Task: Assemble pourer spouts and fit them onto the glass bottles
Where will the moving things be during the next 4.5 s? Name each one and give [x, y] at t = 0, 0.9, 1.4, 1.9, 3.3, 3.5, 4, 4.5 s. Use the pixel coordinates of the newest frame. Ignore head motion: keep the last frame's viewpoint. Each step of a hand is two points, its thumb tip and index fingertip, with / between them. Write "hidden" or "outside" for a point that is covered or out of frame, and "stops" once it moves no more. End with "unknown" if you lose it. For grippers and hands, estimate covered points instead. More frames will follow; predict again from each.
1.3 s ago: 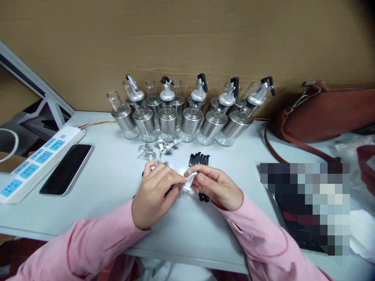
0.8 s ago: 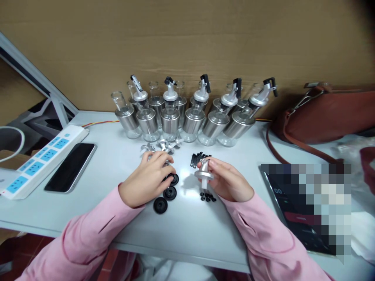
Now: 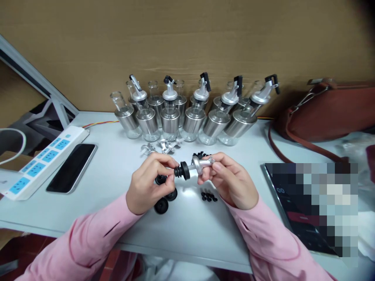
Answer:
silver pourer spout: [199, 164] [198, 170] [198, 177] [196, 179] [187, 175] [186, 178] stops
black ribbed stopper: [182, 170] [188, 175] [190, 184] [189, 185] [187, 183] [186, 186] stops
left hand: [170, 172]/[172, 178] [183, 180]/[186, 174] [188, 190]/[204, 172] [188, 189]/[200, 177] [185, 189]/[179, 193] [185, 192]/[179, 194] [180, 196]/[172, 198] [181, 192]/[176, 195]
right hand: [214, 163]/[207, 164] [211, 163]/[207, 168] [206, 166]/[208, 173] [203, 169]/[206, 175] [192, 189]/[187, 176] [194, 193]/[186, 178] [193, 197]/[189, 185] [194, 194]/[194, 185]

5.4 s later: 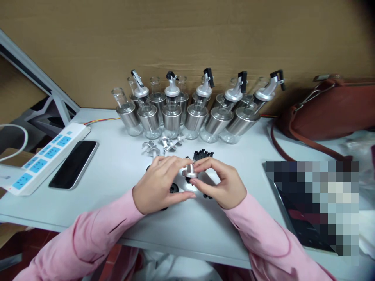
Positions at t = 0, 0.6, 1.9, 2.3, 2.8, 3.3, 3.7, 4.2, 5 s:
silver pourer spout: [190, 171] [227, 146] [221, 151] [217, 150] [192, 173] [189, 175] [192, 175] [194, 177] [192, 182]
black ribbed stopper: [190, 180] [224, 155] [217, 159] [216, 159] [189, 182] [187, 184] [188, 185] [190, 187] [186, 196]
black spout lever: hidden hidden hidden hidden hidden hidden hidden [210, 159] [197, 173]
left hand: [191, 185]/[189, 166] [106, 170]/[100, 183] [110, 172]/[100, 188] [133, 173]/[133, 173] [192, 186]/[191, 172] [188, 187]/[190, 176] [187, 183]/[192, 177] [187, 183]/[195, 182] [181, 196]/[193, 192]
right hand: [192, 179]/[197, 175] [222, 150]/[233, 151] [217, 156]/[230, 157] [214, 157]/[224, 154] [193, 183]/[201, 180] [211, 159]/[210, 157] [210, 160]/[210, 153] [215, 157]/[214, 156] [197, 169]/[198, 168]

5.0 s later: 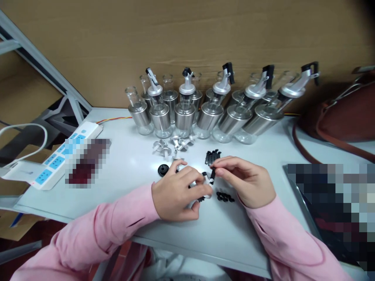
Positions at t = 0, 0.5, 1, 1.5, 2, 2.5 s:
left hand: [195, 198]/[208, 194] [197, 199]/[211, 197] [194, 199]/[210, 197] [194, 200]/[209, 196] [201, 196]/[206, 192] [206, 195]/[208, 194]
right hand: [213, 171]/[214, 169] [214, 175]/[212, 174] [214, 175]/[214, 175] [214, 174]/[212, 173] [214, 176]/[211, 174] [218, 179]/[213, 169]

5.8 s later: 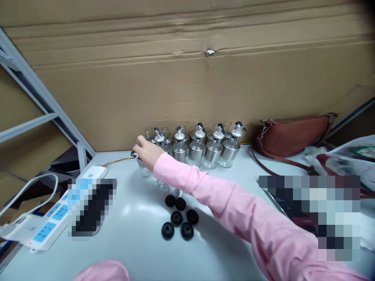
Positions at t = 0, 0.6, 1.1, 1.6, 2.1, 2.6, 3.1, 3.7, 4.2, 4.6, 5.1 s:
silver pourer spout: hidden [218, 182] [255, 199] [243, 192] [227, 169] [209, 165] [201, 168] [202, 171] [202, 175] [203, 177] [165, 158]
black ribbed stopper: hidden hidden hidden hidden [223, 174] [203, 170] [201, 175] [202, 178] [203, 183] [203, 186] [166, 166]
black spout lever: [134, 155] [216, 185] [250, 203] [242, 196] [236, 159] [214, 157] [201, 158] [201, 161] [202, 165] [202, 167] [164, 150]
glass bottle with steel sleeve: [144, 163] [205, 191] [221, 216] [213, 208] [212, 217] [207, 219] [202, 217] [202, 220] [203, 221] [203, 222] [169, 187]
right hand: [139, 150]/[135, 152] [214, 170]/[200, 182] [227, 193]/[221, 204] [219, 190]/[217, 192] [227, 156]/[212, 162] [210, 165]/[211, 157] [203, 164]/[198, 153] [203, 168]/[199, 158] [203, 173]/[199, 164] [207, 185]/[204, 160] [217, 168]/[210, 159]

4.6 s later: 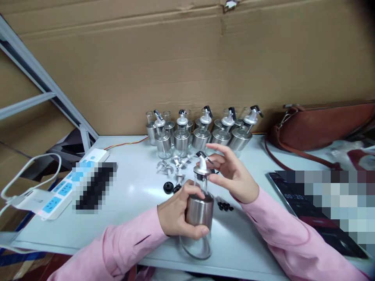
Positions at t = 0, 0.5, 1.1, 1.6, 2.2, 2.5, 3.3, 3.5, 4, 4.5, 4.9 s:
silver pourer spout: [202, 167] [163, 143] [137, 128] [142, 121] stops
black ribbed stopper: [202, 176] [164, 152] [139, 135] [144, 127] stops
black spout lever: [202, 155] [162, 134] [135, 120] [140, 113] stops
glass bottle with steel sleeve: [199, 212] [167, 173] [144, 147] [148, 141] stops
right hand: [207, 175]/[207, 147] [222, 158]/[215, 147] [222, 163]/[216, 150] [221, 167]/[213, 155] [212, 169]/[208, 164] [198, 168]/[195, 157] [185, 177]/[185, 175] [186, 178]/[184, 175] [184, 182]/[181, 180] [186, 177]/[189, 177] [189, 179]/[192, 179]

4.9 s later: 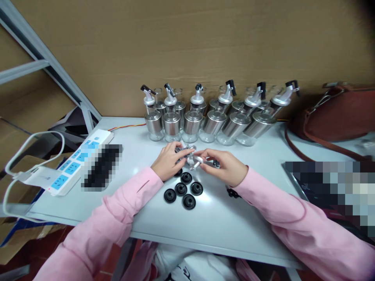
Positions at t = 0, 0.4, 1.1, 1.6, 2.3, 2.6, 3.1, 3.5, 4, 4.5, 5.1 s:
silver pourer spout: [197, 162] [202, 159] [220, 163] [206, 171] [206, 168] [208, 173] [208, 174] [208, 173] [209, 175] [211, 176] [214, 179]
small black spout cap: hidden hidden hidden hidden hidden hidden hidden [223, 175] [227, 174] [226, 166] [221, 171]
left hand: [184, 159]/[194, 150] [186, 159]/[192, 152] [211, 183]/[216, 170] [202, 179]/[209, 175] [201, 180]/[208, 171] [200, 186]/[211, 179] [200, 188]/[211, 180] [200, 187]/[211, 180] [201, 188]/[212, 180] [203, 189]/[209, 181] [205, 192]/[210, 183]
right hand: [200, 165]/[203, 165] [205, 159]/[209, 160] [219, 172]/[221, 175] [219, 184]/[213, 176] [224, 173]/[216, 176] [227, 181]/[230, 187] [222, 180]/[223, 184] [224, 178]/[223, 178] [229, 177]/[224, 177] [226, 168]/[226, 165] [222, 174]/[224, 169]

